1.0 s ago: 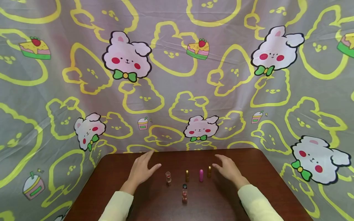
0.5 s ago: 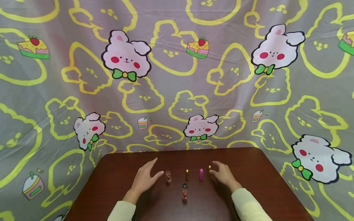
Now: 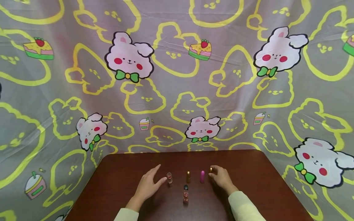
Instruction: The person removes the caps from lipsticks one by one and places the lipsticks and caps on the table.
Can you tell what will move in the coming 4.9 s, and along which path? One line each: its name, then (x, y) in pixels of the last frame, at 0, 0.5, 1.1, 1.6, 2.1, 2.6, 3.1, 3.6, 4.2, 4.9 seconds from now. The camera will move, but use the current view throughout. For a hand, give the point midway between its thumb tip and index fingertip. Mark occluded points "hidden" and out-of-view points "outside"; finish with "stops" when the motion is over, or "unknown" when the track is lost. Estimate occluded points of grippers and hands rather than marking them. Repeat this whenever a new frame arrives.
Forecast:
gold lipstick tube: (211, 174) (211, 174) (209, 169) (202, 165) (199, 162) (193, 161) (189, 162) stops
gold lipstick cap: (211, 169) (212, 169) (215, 164) (210, 162) (207, 159) (202, 159) (198, 160) stops
left hand: (163, 171) (164, 175) (164, 175) (169, 170) (174, 167) (175, 163) (184, 163) (186, 164) stops
right hand: (210, 171) (211, 171) (213, 165) (209, 162) (206, 160) (200, 159) (197, 160) (196, 161) stops

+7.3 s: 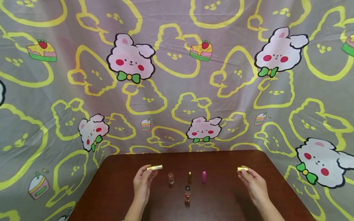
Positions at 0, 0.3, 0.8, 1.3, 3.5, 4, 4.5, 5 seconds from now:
gold lipstick tube: (155, 168) (148, 168) (144, 171) (141, 174) (112, 186) (112, 189) stops
gold lipstick cap: (243, 169) (250, 173) (259, 174) (270, 177) hidden hidden (276, 189) (276, 190)
left hand: (151, 168) (144, 170) (142, 173) (140, 175) (112, 189) (112, 192) stops
right hand: (242, 169) (249, 173) (259, 174) (270, 179) unknown

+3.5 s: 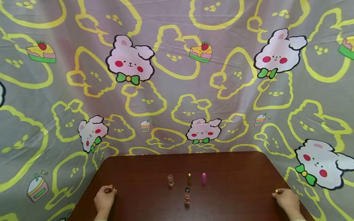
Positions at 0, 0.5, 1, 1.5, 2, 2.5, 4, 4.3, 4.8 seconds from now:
pink lipstick tube: (204, 182) (204, 182) (204, 182) (204, 182) (204, 182) (204, 182) (206, 181) (207, 179) (206, 172)
pink lipstick cap: (204, 176) (204, 176) (204, 176) (204, 176) (204, 176) (204, 176) (208, 174) (209, 172) (210, 166)

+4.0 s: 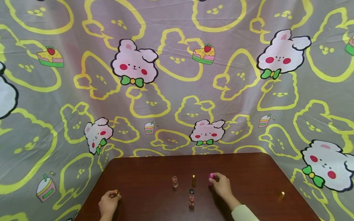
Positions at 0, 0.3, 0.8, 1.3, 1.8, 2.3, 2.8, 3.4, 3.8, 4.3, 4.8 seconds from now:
pink lipstick tube: (210, 183) (211, 181) (210, 174) (208, 171) (205, 169) (201, 166) (200, 163) (199, 159) (197, 159) (195, 159) (192, 159)
pink lipstick cap: (212, 176) (213, 173) (214, 167) (214, 166) (213, 163) (211, 162) (210, 160) (210, 158) (207, 157) (206, 158) (203, 159)
left hand: (117, 196) (117, 196) (116, 194) (115, 186) (134, 175) (156, 168) (169, 164) (180, 161) (187, 161) (192, 161) (191, 161)
right hand: (211, 178) (212, 176) (212, 170) (212, 167) (210, 165) (209, 163) (208, 161) (208, 158) (205, 157) (203, 159) (200, 159)

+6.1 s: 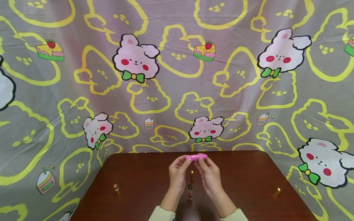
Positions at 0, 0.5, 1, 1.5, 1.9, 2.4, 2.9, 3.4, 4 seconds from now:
pink lipstick tube: (191, 158) (184, 156) (176, 154) (167, 155) (161, 156) (153, 161) (146, 165) (140, 167) (132, 168)
pink lipstick cap: (202, 157) (210, 154) (214, 155) (223, 158) (235, 160) (248, 167) (256, 170) (264, 173) (276, 175)
left hand: (190, 159) (179, 157) (172, 156) (162, 156) (156, 157) (148, 162) (142, 166) (136, 167) (130, 167)
right hand: (198, 157) (208, 155) (212, 156) (221, 158) (232, 160) (245, 166) (254, 170) (261, 172) (273, 173)

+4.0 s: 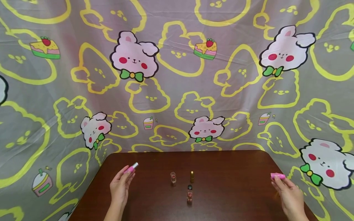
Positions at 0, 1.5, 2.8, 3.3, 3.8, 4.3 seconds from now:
pink lipstick tube: (131, 169) (101, 182) (104, 194) stops
pink lipstick cap: (278, 176) (297, 190) hidden hidden (286, 201) (286, 201)
left hand: (129, 168) (101, 184) (104, 196) stops
right hand: (275, 175) (296, 194) unknown

